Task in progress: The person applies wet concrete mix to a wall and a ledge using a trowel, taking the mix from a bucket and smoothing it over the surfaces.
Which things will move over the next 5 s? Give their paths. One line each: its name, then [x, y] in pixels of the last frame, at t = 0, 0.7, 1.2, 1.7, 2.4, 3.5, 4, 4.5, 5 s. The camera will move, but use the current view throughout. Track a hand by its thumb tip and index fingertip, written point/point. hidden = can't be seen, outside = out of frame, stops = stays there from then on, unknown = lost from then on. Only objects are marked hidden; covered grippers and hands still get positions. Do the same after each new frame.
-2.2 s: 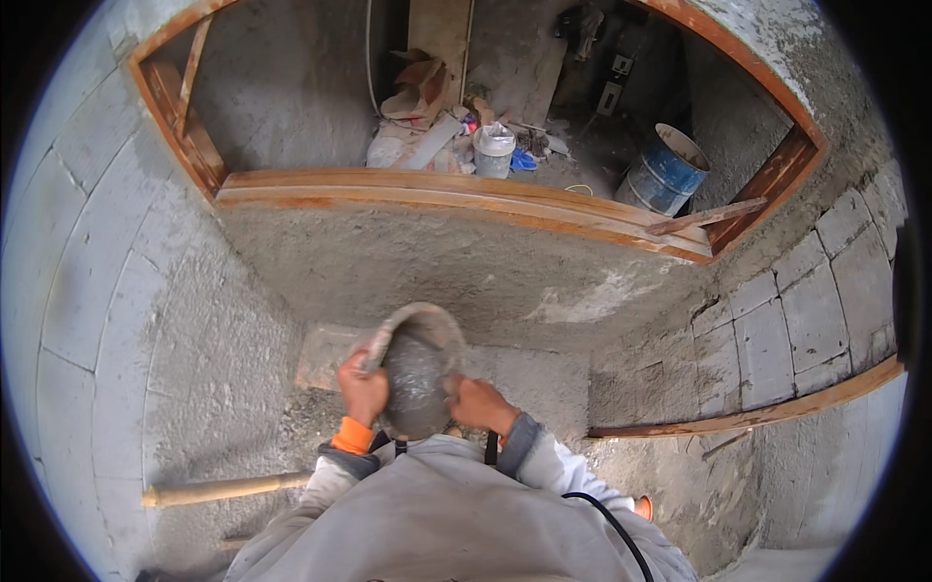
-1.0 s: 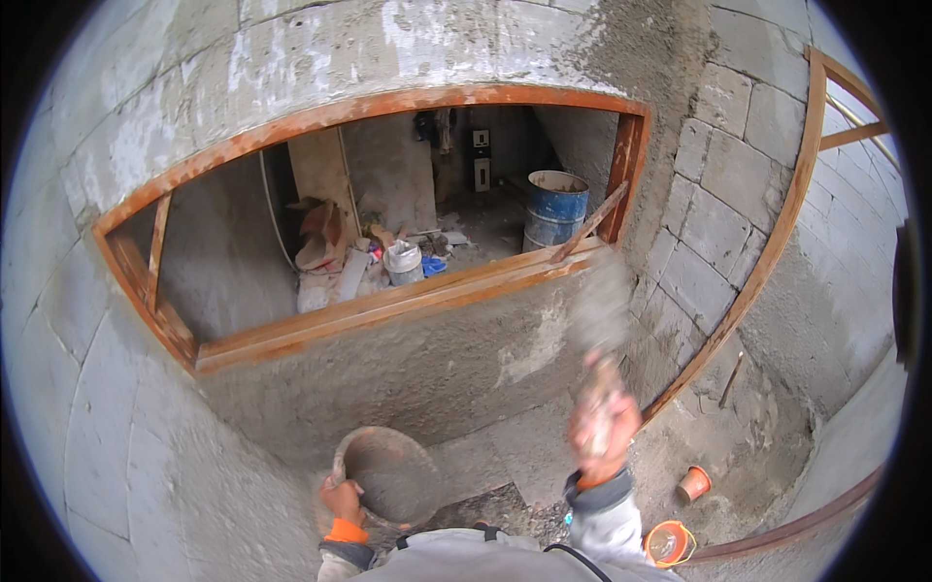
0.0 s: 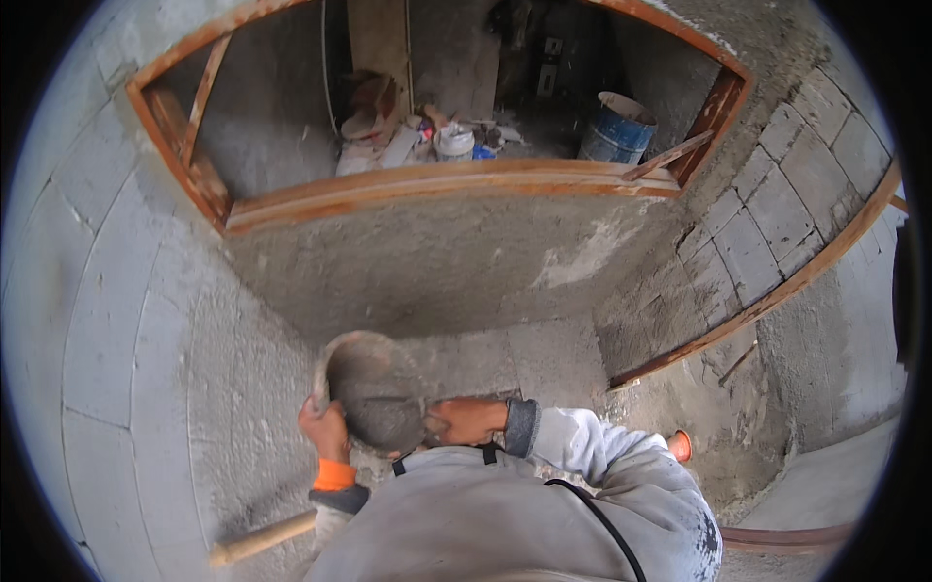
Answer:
cement-coated orange bucket: [370, 391] [417, 322] [410, 342] [345, 363] [373, 378] [530, 317] [508, 306] [434, 327] [352, 363]
wooden-handled trowel: [415, 410] [424, 381] [541, 333] [872, 276] [572, 430] [528, 398] [530, 349] [653, 258] hidden
left hand: [337, 407]/[332, 389] [364, 352]/[362, 328] [365, 352]/[359, 341] [310, 380]/[298, 365] [339, 384]/[334, 382] [517, 342]/[516, 339] [472, 319]/[470, 306] [394, 338]/[385, 322] [331, 370]/[318, 352]
right hand: [440, 426]/[431, 413] [465, 403]/[423, 385] [570, 361]/[535, 336] [859, 242]/[864, 257] [565, 444]/[571, 444] [532, 385]/[523, 381] [545, 358]/[523, 352] [674, 303]/[651, 264] unknown

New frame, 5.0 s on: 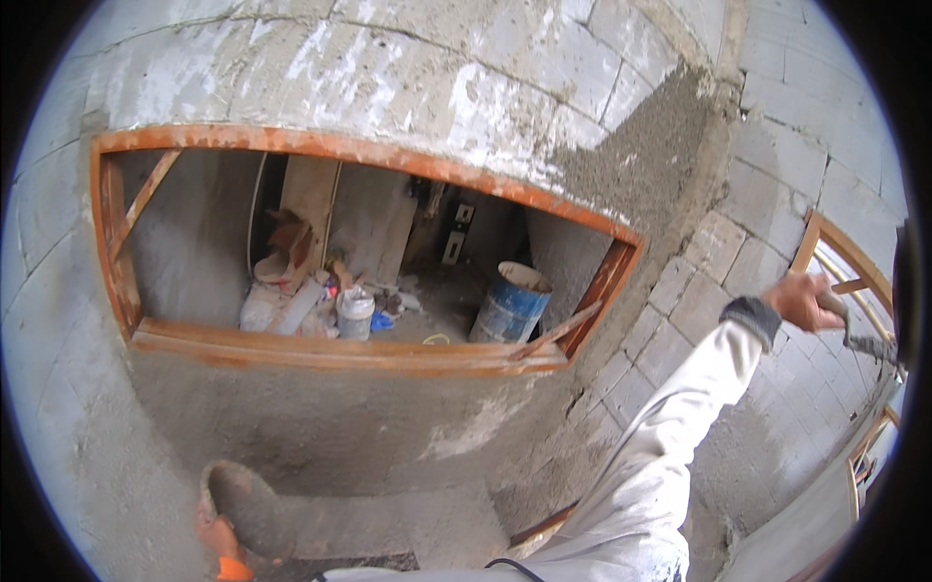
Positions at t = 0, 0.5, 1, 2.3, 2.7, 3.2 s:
cement-coated orange bucket: [245, 514] [267, 501] [265, 479] [238, 495] [222, 504] [189, 491]
wooden-handled trowel: [849, 323] [334, 518] [335, 528] [880, 281] [412, 362] [253, 542]
left hand: [223, 515]/[212, 494] [242, 517]/[233, 498] [253, 507]/[247, 503] [209, 502]/[197, 476] [194, 510]/[183, 487] [182, 505]/[178, 495]
right hand: [825, 277]/[832, 292] [368, 529]/[356, 509] [345, 531]/[335, 528] [836, 231]/[853, 256] [434, 397]/[429, 360] [257, 560]/[258, 541]

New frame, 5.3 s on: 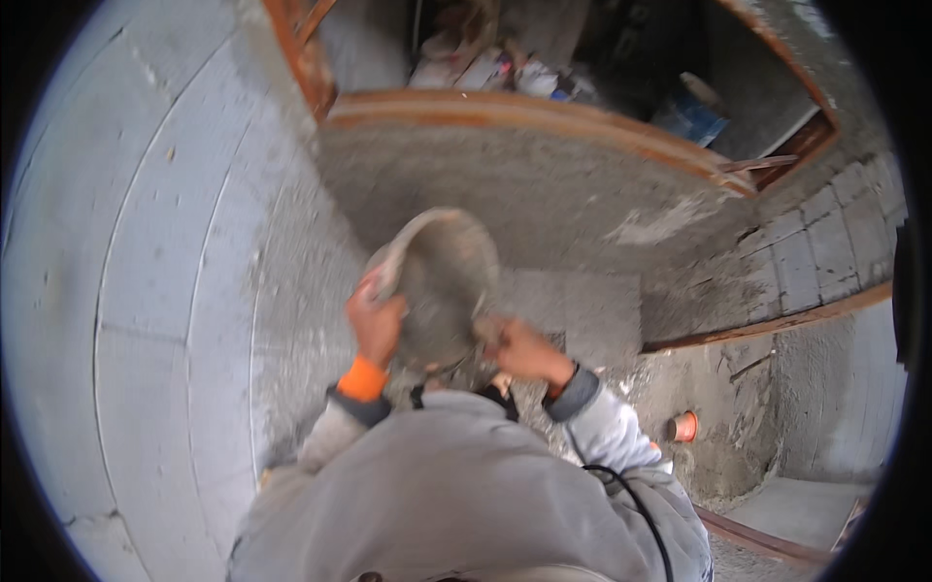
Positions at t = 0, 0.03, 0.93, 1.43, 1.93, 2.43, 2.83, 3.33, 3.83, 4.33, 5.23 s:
cement-coated orange bucket: [437, 288] [443, 290] [552, 254] [428, 260] [321, 331] [407, 299] [487, 266] [503, 248] [485, 252] [498, 266] [420, 248]
wooden-handled trowel: [481, 320] [480, 306] [527, 322] [641, 261] hidden [472, 322] [528, 270] [552, 281] [484, 351] [556, 303] [692, 214]
left hand: [397, 301]/[392, 271] [403, 298]/[400, 271] [487, 272]/[465, 272] [384, 244]/[382, 233] [290, 329]/[277, 323] [370, 318]/[359, 289] [424, 261]/[430, 237] [451, 244]/[447, 242] [442, 266]/[420, 267] [439, 294]/[421, 297] [376, 262]/[372, 244]
right hand: [491, 350]/[483, 318] [488, 348]/[482, 316] [560, 346]/[525, 323] [671, 322]/[637, 266] unknown

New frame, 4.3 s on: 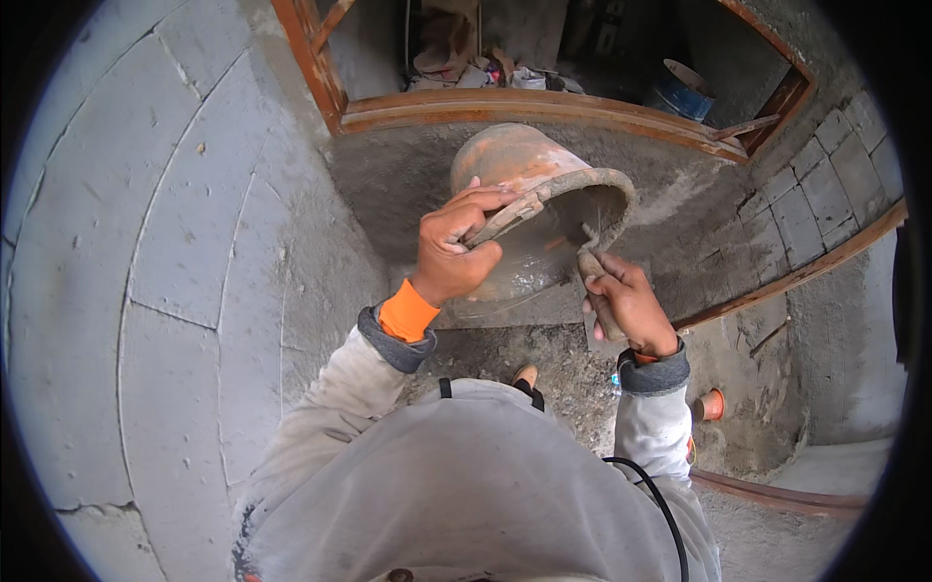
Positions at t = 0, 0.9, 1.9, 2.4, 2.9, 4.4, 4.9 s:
cement-coated orange bucket: [536, 211] [444, 237] [404, 343] [489, 292] [558, 302] [685, 330] [710, 339]
wooden-handled trowel: [587, 256] [691, 155] [616, 436] [592, 479] [601, 510] hidden [760, 438]
left hand: [485, 242]/[470, 243] [411, 246]/[406, 231] [378, 345]/[374, 336] [495, 286]/[497, 271] [567, 310]/[557, 310] [725, 316]/[721, 312] [746, 327]/[741, 326]
right hand: [593, 286]/[584, 260] [720, 216]/[690, 167] [583, 442]/[588, 447] [575, 483]/[583, 483] [587, 510]/[590, 516] [606, 497]/[597, 505] [753, 442]/[751, 445]

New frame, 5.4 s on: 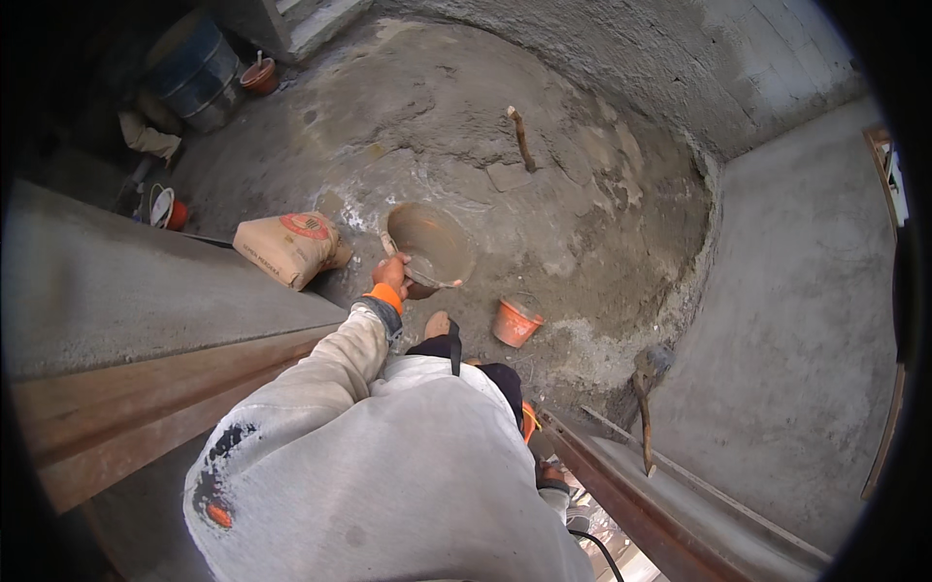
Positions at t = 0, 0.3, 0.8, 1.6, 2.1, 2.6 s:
cement-coated orange bucket: [427, 250] [455, 227] [494, 218] stops
left hand: [406, 255]/[401, 254] [424, 257]/[409, 259] [348, 308]/[349, 310] [390, 284]/[389, 284] [335, 332]/[334, 337] [340, 209]/[337, 213]
right hand: [536, 460]/[541, 463] [541, 438]/[542, 444] [545, 399]/[549, 396] [585, 402]/[576, 405] [523, 397]/[517, 397] [548, 300]/[548, 302]

